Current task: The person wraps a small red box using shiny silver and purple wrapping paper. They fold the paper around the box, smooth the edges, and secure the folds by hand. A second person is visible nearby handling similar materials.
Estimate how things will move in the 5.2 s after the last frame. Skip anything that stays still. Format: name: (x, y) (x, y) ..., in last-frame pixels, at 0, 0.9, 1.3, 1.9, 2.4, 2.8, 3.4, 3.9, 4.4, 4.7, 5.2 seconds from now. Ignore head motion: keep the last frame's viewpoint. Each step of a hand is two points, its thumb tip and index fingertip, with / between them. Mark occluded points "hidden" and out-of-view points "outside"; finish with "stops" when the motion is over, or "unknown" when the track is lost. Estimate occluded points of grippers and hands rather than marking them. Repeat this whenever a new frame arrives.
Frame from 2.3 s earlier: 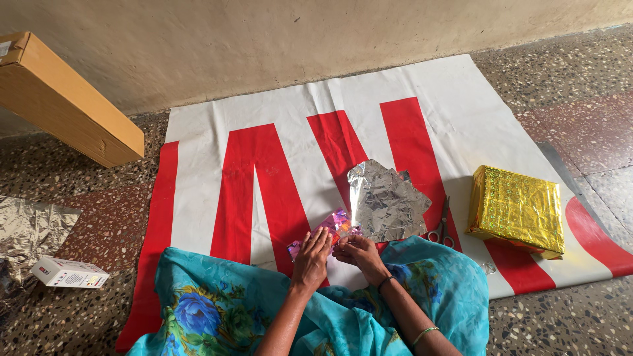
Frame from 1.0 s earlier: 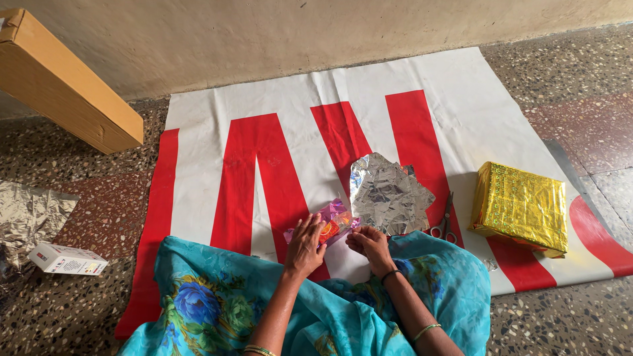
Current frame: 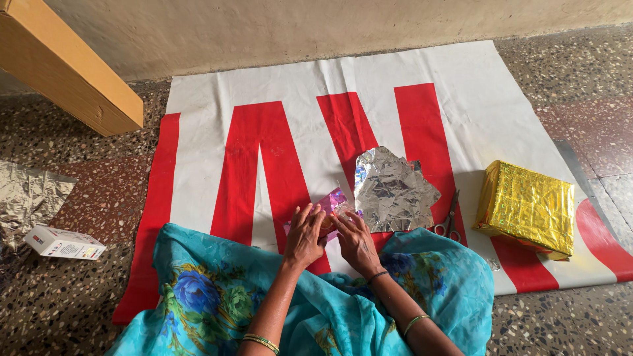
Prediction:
purple and silver wrapping paper: (326, 213) (328, 208) (329, 212) (323, 217) (322, 218) (323, 214) (327, 215) (325, 216) (322, 222) stops
left hand: (325, 237)/(323, 211) (320, 237)/(317, 209) (316, 235)/(313, 209) (318, 233)/(314, 217) (316, 232)/(314, 218) (322, 237)/(317, 220) (320, 232)/(317, 228) (320, 231)/(315, 228) (314, 231)/(311, 229) stops
right hand: (339, 237)/(332, 216) (316, 231)/(333, 217) (317, 228)/(332, 212) (342, 224)/(324, 204) (350, 229)/(327, 210) (338, 224)/(333, 215) (343, 221)/(339, 217) (339, 220)/(335, 202) (343, 224)/(342, 222) (344, 225)/(340, 203) (339, 228)/(333, 212)

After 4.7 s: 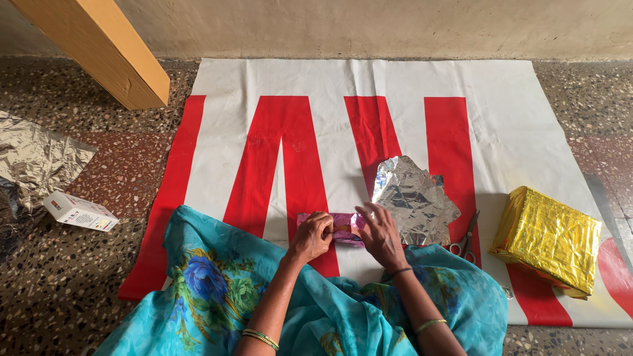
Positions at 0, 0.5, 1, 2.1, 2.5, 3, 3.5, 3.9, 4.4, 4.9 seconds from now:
purple and silver wrapping paper: (339, 225) (338, 228) (338, 228) (332, 228) (326, 224) (332, 219) (331, 223) (334, 220) (345, 222) (339, 220)
left hand: (329, 233)/(327, 231) (329, 233)/(326, 231) (327, 234)/(325, 231) (326, 219)/(325, 217) (294, 201)/(289, 198) (310, 216)/(293, 202) (298, 214)/(291, 196) (302, 210)/(304, 207) (338, 210)/(339, 199) (334, 229)/(335, 220)
right hand: (361, 231)/(360, 209) (356, 234)/(352, 217) (354, 228)/(352, 223) (340, 238)/(336, 224) (342, 234)/(338, 222) stops

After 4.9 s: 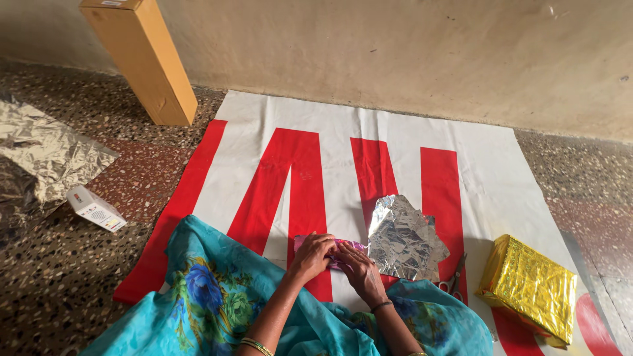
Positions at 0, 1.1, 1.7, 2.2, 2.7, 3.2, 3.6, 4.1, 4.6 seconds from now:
left hand: (330, 258)/(332, 250) (331, 252)/(330, 250) (245, 288)/(242, 283) (272, 326)/(279, 323) (139, 350)/(155, 349) (75, 353)/(72, 338) outside outside outside
right hand: (339, 265)/(337, 251) (326, 292)/(338, 251) (329, 290)/(339, 250) (328, 274)/(346, 236) (334, 241)/(346, 245) (333, 237)/(342, 242) (325, 279)/(339, 230) (325, 281)/(338, 234) (336, 284)/(342, 244)

